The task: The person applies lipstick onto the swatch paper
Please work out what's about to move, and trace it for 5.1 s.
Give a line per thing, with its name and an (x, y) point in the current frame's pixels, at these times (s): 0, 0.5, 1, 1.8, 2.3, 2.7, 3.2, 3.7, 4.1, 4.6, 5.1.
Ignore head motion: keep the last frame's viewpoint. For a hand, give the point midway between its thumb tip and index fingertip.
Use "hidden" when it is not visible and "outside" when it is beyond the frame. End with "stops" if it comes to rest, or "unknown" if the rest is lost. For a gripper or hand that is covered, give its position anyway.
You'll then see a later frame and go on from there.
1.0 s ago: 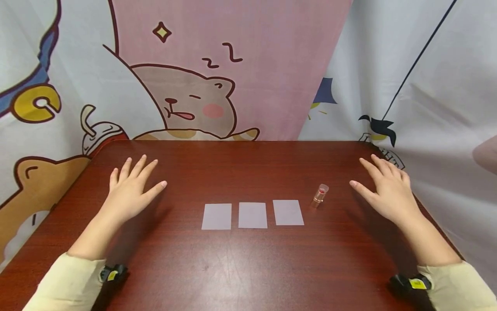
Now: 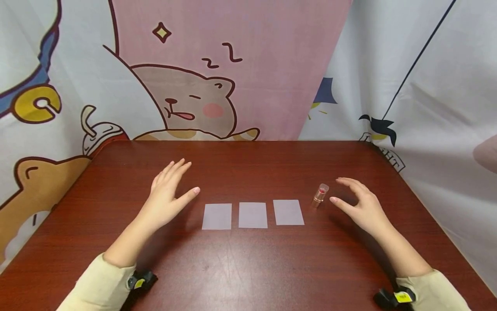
gold lipstick tube with red tip: (318, 198) (318, 198) (319, 198) (317, 197) (311, 195) (305, 192) (297, 188) (287, 185) (276, 184) (274, 189) (273, 190)
clear plastic lipstick cap: (322, 191) (322, 191) (322, 191) (320, 189) (314, 187) (306, 184) (298, 178) (285, 175) (273, 174) (268, 177) (267, 179)
left hand: (199, 176) (211, 179) (223, 182) (237, 183) (242, 181) (246, 175) (253, 168) (263, 167) (267, 167) (273, 175) (274, 180)
right hand: (340, 190) (332, 198) (326, 203) (323, 201) (317, 200) (311, 199) (303, 194) (294, 191) (284, 190) (281, 193) (280, 195)

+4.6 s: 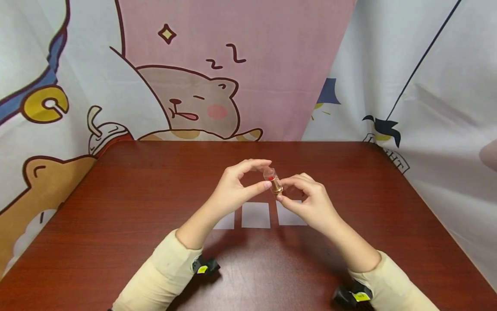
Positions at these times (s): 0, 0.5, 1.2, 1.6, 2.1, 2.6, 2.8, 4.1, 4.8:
clear plastic lipstick cap: (271, 177) (270, 178) (268, 178) (267, 178) (267, 178) (228, 151) (223, 148) (206, 159) (209, 169)
left hand: (277, 174) (277, 179) (274, 179) (272, 178) (271, 178) (227, 146) (220, 143) (210, 155) (213, 166)

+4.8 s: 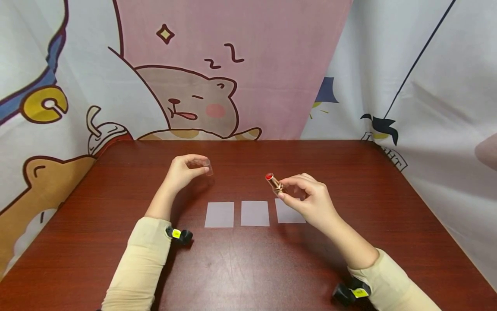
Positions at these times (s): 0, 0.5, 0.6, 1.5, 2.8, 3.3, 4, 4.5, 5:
left hand: (212, 165) (212, 170) (212, 171) (210, 169) (244, 162) (263, 175) (273, 185) stops

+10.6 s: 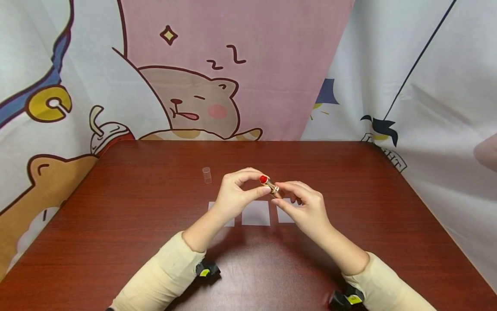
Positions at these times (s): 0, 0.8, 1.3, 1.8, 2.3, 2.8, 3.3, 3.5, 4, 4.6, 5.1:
gold lipstick tube with red tip: (272, 187) (273, 187) (273, 186) (275, 185) (273, 184) (272, 184) (265, 190) (262, 190) (254, 194) (246, 199) (242, 200)
left hand: (275, 186) (276, 187) (275, 186) (272, 184) (250, 188) (235, 194) (227, 201) (225, 203) (219, 211) stops
right hand: (280, 194) (280, 193) (280, 192) (282, 191) (283, 190) (282, 192) (274, 195) (273, 196) (264, 197) (255, 202) (250, 202)

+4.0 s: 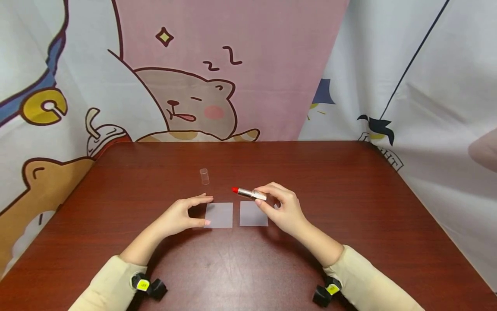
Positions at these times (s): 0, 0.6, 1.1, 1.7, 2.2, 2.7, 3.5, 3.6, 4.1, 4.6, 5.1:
gold lipstick tube with red tip: (251, 194) (243, 200) (239, 201) (236, 204) (233, 204) (230, 206) (229, 207) (229, 207) (229, 207) (228, 208) (230, 212)
right hand: (261, 198) (253, 203) (248, 203) (244, 204) (242, 205) (239, 206) (238, 207) (238, 207) (238, 208) (239, 209) (240, 212)

